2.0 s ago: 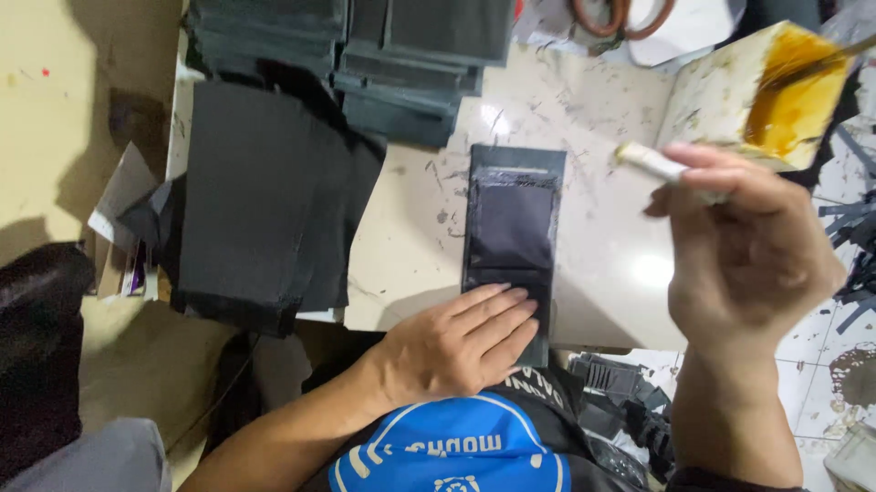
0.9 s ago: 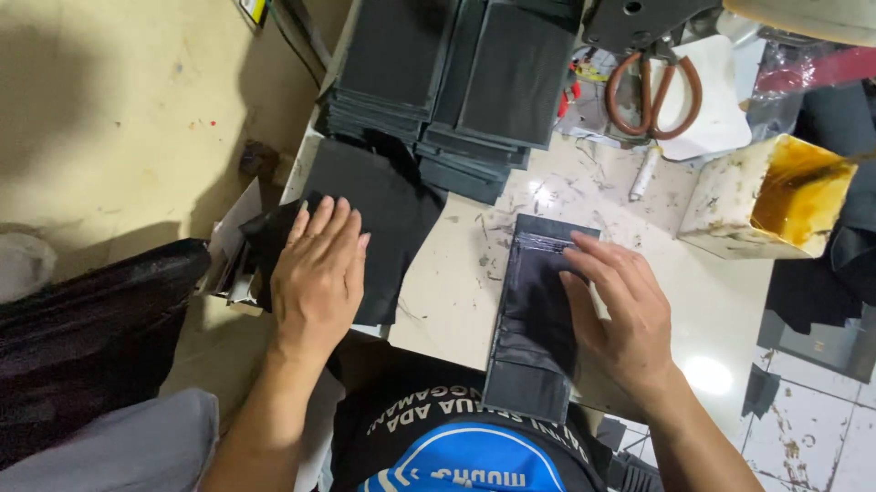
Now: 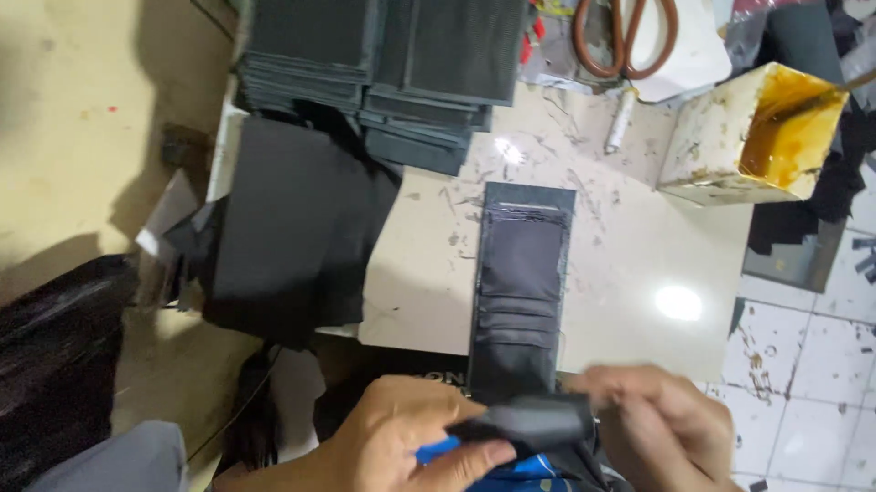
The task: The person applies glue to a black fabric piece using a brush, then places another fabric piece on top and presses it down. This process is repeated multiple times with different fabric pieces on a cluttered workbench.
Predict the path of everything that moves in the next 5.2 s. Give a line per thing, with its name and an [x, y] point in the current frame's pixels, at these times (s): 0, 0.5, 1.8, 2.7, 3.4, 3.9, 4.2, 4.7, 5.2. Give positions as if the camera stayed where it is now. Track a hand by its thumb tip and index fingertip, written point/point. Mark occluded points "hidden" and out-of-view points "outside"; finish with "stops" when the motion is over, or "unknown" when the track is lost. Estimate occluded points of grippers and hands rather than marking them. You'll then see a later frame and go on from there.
dark leather wallet panel with card slots: [521, 294] [521, 294] [518, 281] [517, 282] [519, 289] [510, 296] [519, 302] [479, 278] [465, 281]
black fabric lining piece: [527, 421] [518, 313] [515, 296] [515, 296] [517, 298] [509, 301] [517, 305] [487, 281] [454, 281]
left hand: [498, 457]/[499, 430] [503, 287]/[481, 302] [498, 257]/[467, 277] [508, 282]/[493, 228] [464, 248]/[493, 215] [473, 248]/[488, 206] [501, 264]/[468, 202] [503, 260]/[546, 229] [541, 324]/[547, 277]
right hand: [632, 407]/[593, 388] [563, 275]/[572, 280] [549, 265]/[552, 235] [551, 244]/[588, 191] [537, 234]/[600, 170] [502, 255]/[556, 182] [566, 239]/[593, 177] [570, 302]/[584, 235] [584, 276]/[597, 229]

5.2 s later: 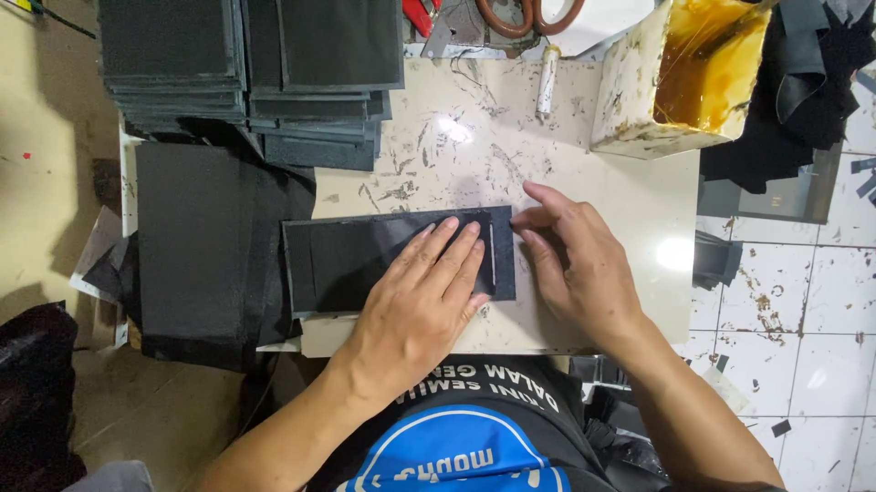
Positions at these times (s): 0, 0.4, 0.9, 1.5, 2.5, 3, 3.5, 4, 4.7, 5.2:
small white glue brush: [547, 81] [547, 81] [547, 81] [547, 81] [547, 81] [547, 81] [547, 81] [547, 81] [535, 80] [722, 76]
left hand: [486, 290]/[483, 242] [488, 291]/[483, 242] [476, 300]/[478, 254] [479, 326]/[472, 270] [476, 250]/[451, 180] [478, 251]/[452, 191] [473, 251]/[455, 206] [476, 261]/[458, 218] [476, 247]/[457, 214] [489, 345]/[467, 277]
right hand: [525, 233]/[524, 182] [525, 233]/[520, 188] [526, 236]/[541, 178] [496, 214]/[506, 145] unknown

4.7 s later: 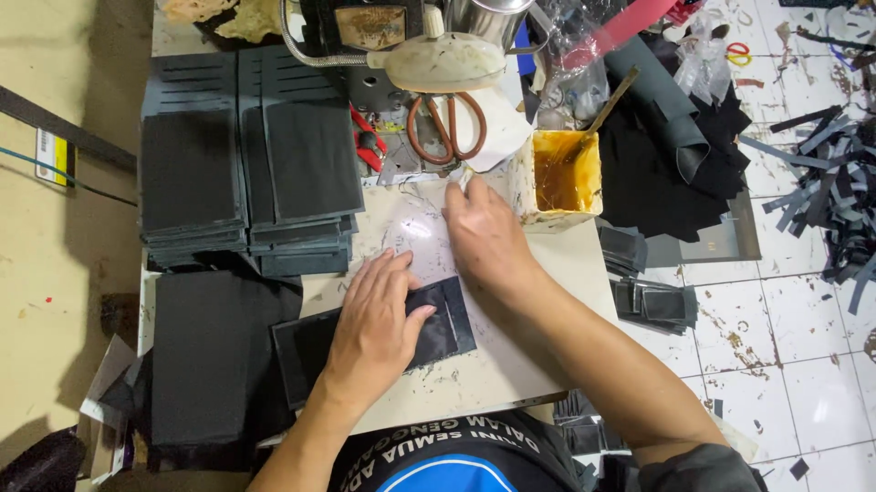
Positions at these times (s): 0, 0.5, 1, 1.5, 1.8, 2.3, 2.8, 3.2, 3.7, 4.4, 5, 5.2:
small white glue brush: [461, 179] [574, 162] [553, 158] [574, 180] [483, 288] [446, 268] [461, 319] [451, 301] [452, 314] [463, 335] [582, 170] [553, 156]
dark leather wallet panel with card slots: [372, 342] [372, 344] [370, 344] [366, 341] [367, 335] [365, 336] [367, 334] [366, 333] [362, 333] [360, 333] [420, 372] [420, 352]
black fabric lining piece: [372, 342] [372, 344] [370, 344] [366, 341] [368, 335] [367, 335] [370, 334] [369, 333] [365, 332] [362, 333] [417, 378] [421, 357]
left hand: [438, 312]/[417, 287] [465, 397]/[434, 338] [481, 421]/[431, 342] [476, 416]/[429, 339] [475, 403]/[424, 332] [472, 403]/[423, 331] [473, 402]/[426, 331] [472, 400]/[424, 329] [473, 403]/[424, 330] [418, 328]/[406, 300] [404, 374]/[402, 350] [391, 327]/[386, 294]
right hand: [450, 206]/[451, 184] [580, 168]/[573, 148] [560, 161]/[546, 152] [588, 173]/[572, 163] [495, 294]/[477, 277] [463, 272]/[441, 256] [489, 348]/[452, 317] [478, 306]/[452, 299] [480, 320]/[452, 311] [492, 350]/[461, 330] [594, 170]/[584, 153] [563, 156]/[553, 143]

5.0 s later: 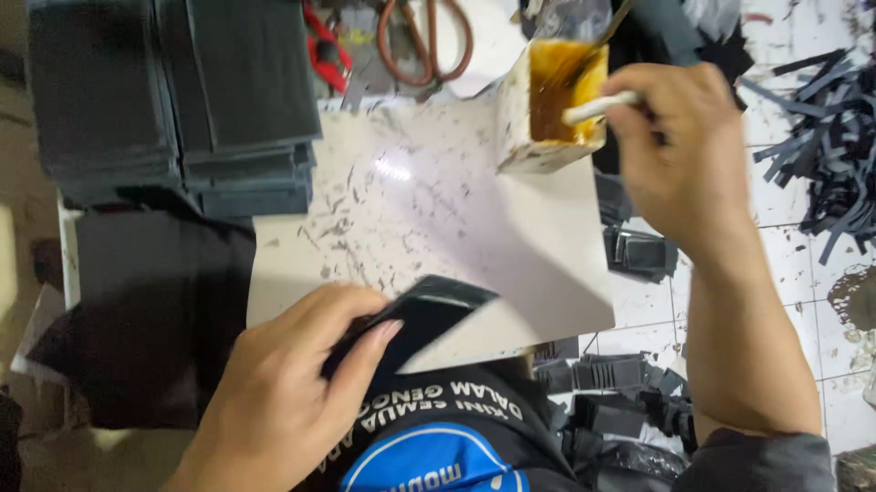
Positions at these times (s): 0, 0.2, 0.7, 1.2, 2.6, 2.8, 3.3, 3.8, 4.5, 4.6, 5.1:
small white glue brush: [601, 107] [565, 88] [575, 116] [455, 184] [374, 198] [371, 200] [430, 261] [452, 95] [464, 115] stops
dark leather wallet panel with card slots: [404, 335] [404, 311] [391, 298] [395, 285] [390, 283] [390, 282] [395, 275] [394, 283] [388, 282] [388, 282] [397, 281]
black fabric lining piece: [401, 342] [405, 316] [392, 303] [398, 287] [394, 285] [394, 285] [400, 279] [396, 284] [390, 271] [387, 265] [385, 238]
left hand: [386, 336]/[383, 310] [370, 282]/[366, 245] [359, 270]/[318, 221] [430, 388]/[404, 314] [413, 374]/[401, 352] [411, 369]/[398, 350] [411, 362]/[405, 348] [405, 363]/[403, 343] [394, 323]/[391, 311] [376, 287]/[377, 288] [355, 237]/[343, 265]
right hand: [615, 107]/[606, 84] [580, 87]/[571, 70] [588, 109]/[571, 91] [447, 186]/[431, 171] [361, 205]/[339, 193] [355, 207]/[333, 192] [433, 279]/[398, 252] [438, 151]/[430, 104] [449, 351]/[440, 257] [439, 284]/[448, 239] [414, 221]/[424, 209]

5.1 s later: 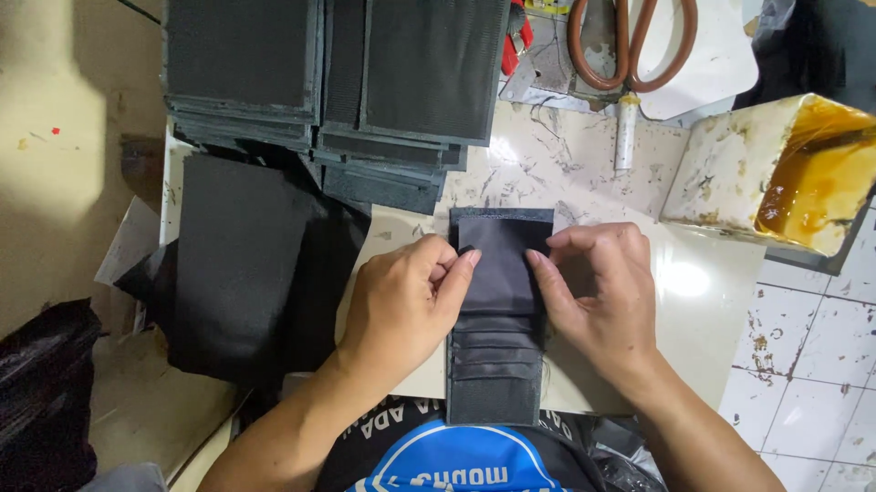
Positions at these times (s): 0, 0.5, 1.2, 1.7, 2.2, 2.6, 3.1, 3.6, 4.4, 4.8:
black fabric lining piece: [501, 267] [503, 256] [527, 261] [531, 257] [521, 301] [537, 266] [535, 246] [528, 247] [523, 257] [524, 259]
left hand: [472, 260]/[448, 287] [475, 250]/[446, 277] [503, 293]/[503, 249] [491, 316]/[476, 262] [494, 358]/[494, 318] [510, 264]/[492, 275] [505, 233]/[481, 252] [499, 233]/[475, 254] [524, 307]/[499, 245] [502, 302]/[493, 245]
right hand: [533, 251]/[554, 245] [530, 245]/[528, 227] [524, 228]/[565, 152] [566, 263]/[628, 194] [560, 358]/[641, 289] [579, 263]/[653, 199] [570, 237]/[627, 185] [557, 252]/[556, 223] [551, 264]/[571, 219] [556, 297]/[583, 224]

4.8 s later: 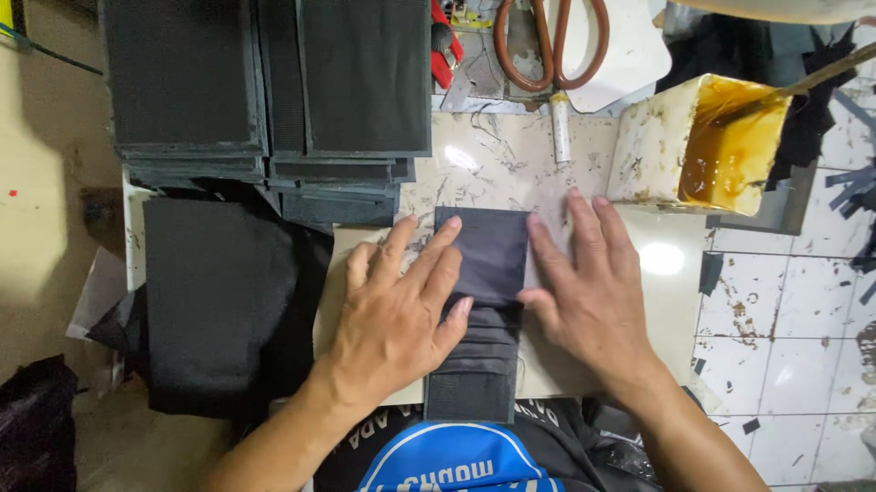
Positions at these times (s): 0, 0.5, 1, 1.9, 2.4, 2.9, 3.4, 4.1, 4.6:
dark leather wallet panel with card slots: [476, 316] [475, 315] [476, 318] [473, 305] [487, 314] [497, 346] [437, 249] [425, 260] [434, 270]
black fabric lining piece: [483, 257] [468, 267] [483, 269] [503, 248] [497, 268] [517, 316] hidden hidden hidden
left hand: [468, 301]/[451, 248] [410, 259]/[438, 206] [449, 257]/[460, 211] [373, 328]/[341, 267] [470, 276]/[410, 202] [486, 318]/[489, 305] [517, 416]/[524, 378] [517, 416]/[515, 406] [494, 406]/[469, 437]
right hand: [518, 288]/[533, 216] [442, 216]/[471, 136] [507, 223]/[567, 146] [376, 252]/[399, 138] [544, 283]/[583, 213] [551, 286]/[608, 196] [578, 288]/[624, 216] [482, 261]/[515, 197] [355, 308]/[332, 190]

